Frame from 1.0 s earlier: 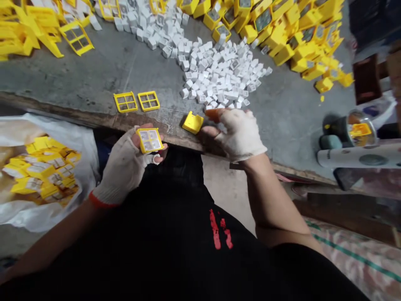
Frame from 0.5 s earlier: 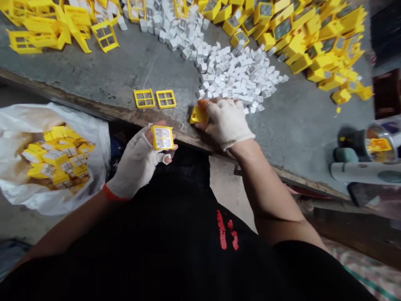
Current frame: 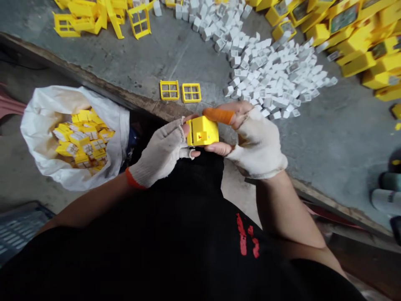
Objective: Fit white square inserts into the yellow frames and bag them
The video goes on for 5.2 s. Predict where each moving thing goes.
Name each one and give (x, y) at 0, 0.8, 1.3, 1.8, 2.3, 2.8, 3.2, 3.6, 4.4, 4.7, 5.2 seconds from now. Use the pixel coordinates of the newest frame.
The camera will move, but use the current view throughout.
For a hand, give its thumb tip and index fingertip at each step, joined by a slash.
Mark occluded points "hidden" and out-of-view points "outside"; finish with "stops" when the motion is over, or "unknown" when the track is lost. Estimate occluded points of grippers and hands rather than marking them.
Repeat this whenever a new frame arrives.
yellow four-pane frame: (189, 133) (192, 153) hidden hidden hidden hidden hidden hidden hidden hidden hidden
yellow plastic housing: (204, 131) (195, 139) (146, 137) (114, 137) hidden hidden hidden hidden hidden hidden hidden
yellow four-pane frame: (191, 93) (191, 93) (191, 93) (187, 91) (182, 138) (181, 131) (185, 113) (202, 117) (203, 131) (211, 133) (203, 123)
white square insert: hidden hidden hidden hidden hidden hidden (224, 96) (225, 120) (207, 134) (210, 137) (196, 127)
left hand: (194, 120)/(198, 120) (194, 147)/(195, 132) unknown
right hand: (202, 149)/(198, 116) (199, 145)/(198, 128) unknown

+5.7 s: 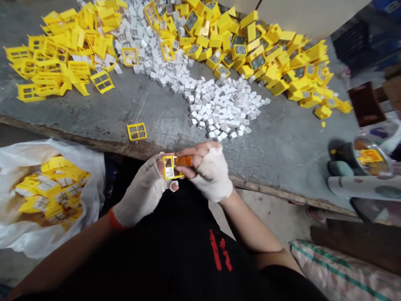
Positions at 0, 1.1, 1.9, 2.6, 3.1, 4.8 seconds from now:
yellow four-pane frame: (173, 167) (164, 179) (161, 173) (164, 180) (172, 171) (143, 172)
left hand: (167, 158)/(173, 157) (166, 169)/(169, 173) (160, 165)/(163, 166) (164, 165)/(168, 167) (176, 151)/(177, 164) (137, 163)/(142, 160)
right hand: (176, 167)/(174, 164) (174, 190)/(168, 187) (198, 125)/(196, 123) (161, 169)/(164, 169) (169, 163)/(172, 162) (194, 126)/(183, 118)

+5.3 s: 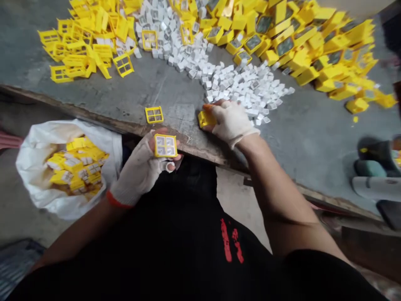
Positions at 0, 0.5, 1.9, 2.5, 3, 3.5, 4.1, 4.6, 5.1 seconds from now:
yellow four-pane frame: (165, 145) (179, 155) hidden hidden hidden hidden hidden hidden hidden
yellow four-pane frame: (154, 115) (154, 115) (154, 115) (153, 115) (190, 150) (202, 147) (203, 159) (191, 151) (191, 152)
yellow plastic housing: (206, 119) (193, 154) hidden hidden hidden hidden hidden hidden hidden
white square insert: hidden hidden hidden hidden hidden (235, 132) (209, 150) (194, 149) hidden
left hand: (164, 136)/(167, 135) (183, 146)/(188, 144) unknown
right hand: (201, 130)/(201, 110) (189, 173)/(185, 143) (124, 183)/(128, 173) (152, 125)/(144, 107) (214, 139)/(214, 127) (230, 135)/(226, 124) (206, 157)/(205, 150) (229, 126)/(223, 122) (225, 116)/(213, 113)

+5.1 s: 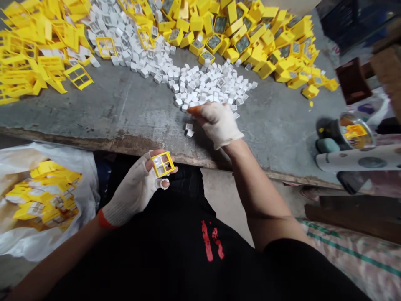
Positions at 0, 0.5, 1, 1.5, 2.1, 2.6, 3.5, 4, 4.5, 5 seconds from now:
yellow four-pane frame: (163, 164) (158, 164) (167, 171) (160, 165) (171, 173) (163, 163) (162, 157) (134, 130) (136, 133) (138, 160)
white square insert: (189, 127) (191, 128) (174, 172) (164, 169) hidden hidden hidden hidden hidden hidden
white square insert: (190, 133) (190, 133) (190, 133) (182, 134) (175, 166) (166, 158) hidden hidden hidden hidden
left hand: (154, 158)/(161, 152) (154, 156)/(159, 153) (166, 164)/(169, 161) (158, 159)/(158, 155) (168, 164)/(170, 162) (160, 158)/(159, 155) (165, 165)/(159, 145) (130, 128)/(135, 128) (133, 133)/(138, 134) (134, 154)/(140, 150)
right hand: (197, 119)/(186, 117) (188, 133)/(186, 127) (173, 178)/(171, 175) (181, 137)/(183, 133) (180, 173)/(175, 168) (204, 125)/(204, 124) (170, 168)/(173, 162) (204, 87)/(201, 81) (184, 47)/(195, 40) (195, 142)/(190, 125)

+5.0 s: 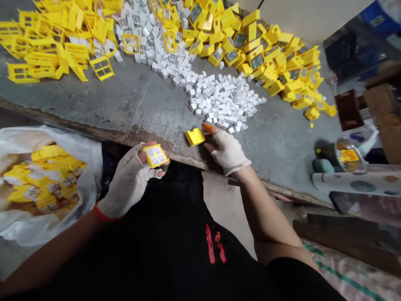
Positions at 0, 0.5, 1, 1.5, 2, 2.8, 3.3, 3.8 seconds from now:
yellow four-pane frame: (155, 156) (160, 165) (159, 173) (161, 171) (165, 181) hidden hidden hidden
yellow four-pane frame: (101, 68) (101, 68) (101, 68) (101, 68) (101, 68) (101, 68) (104, 75) (159, 166)
yellow plastic housing: (195, 136) (179, 156) (172, 171) (175, 170) (163, 169) hidden hidden hidden
left hand: (153, 149)/(154, 146) (155, 158)/(159, 154) (163, 166)/(166, 162) (166, 164)/(169, 162) (162, 177)/(164, 162) unknown
right hand: (203, 145)/(200, 129) (175, 171)/(173, 142) (175, 189)/(165, 160) (178, 186)/(167, 157) (162, 190)/(161, 157) unknown

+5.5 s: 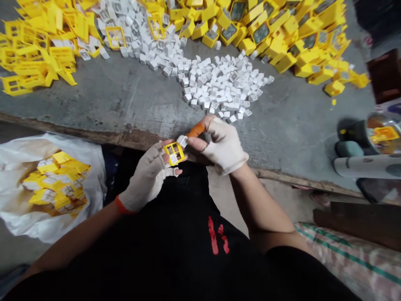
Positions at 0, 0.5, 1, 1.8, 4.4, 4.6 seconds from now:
yellow four-pane frame: (174, 153) (174, 157) (184, 162) hidden hidden (155, 148)
yellow plastic housing: hidden hidden hidden hidden (197, 105) (187, 129)
white square insert: (182, 141) (177, 152) (187, 157) hidden hidden hidden
left hand: (173, 152)/(171, 143) (175, 162)/(170, 147) (182, 161)/(181, 150) unknown
right hand: (182, 135)/(187, 139) (172, 146)/(187, 153) (201, 133)/(202, 133) (181, 160)/(177, 153) (203, 111)/(199, 94) (184, 140)/(182, 122)

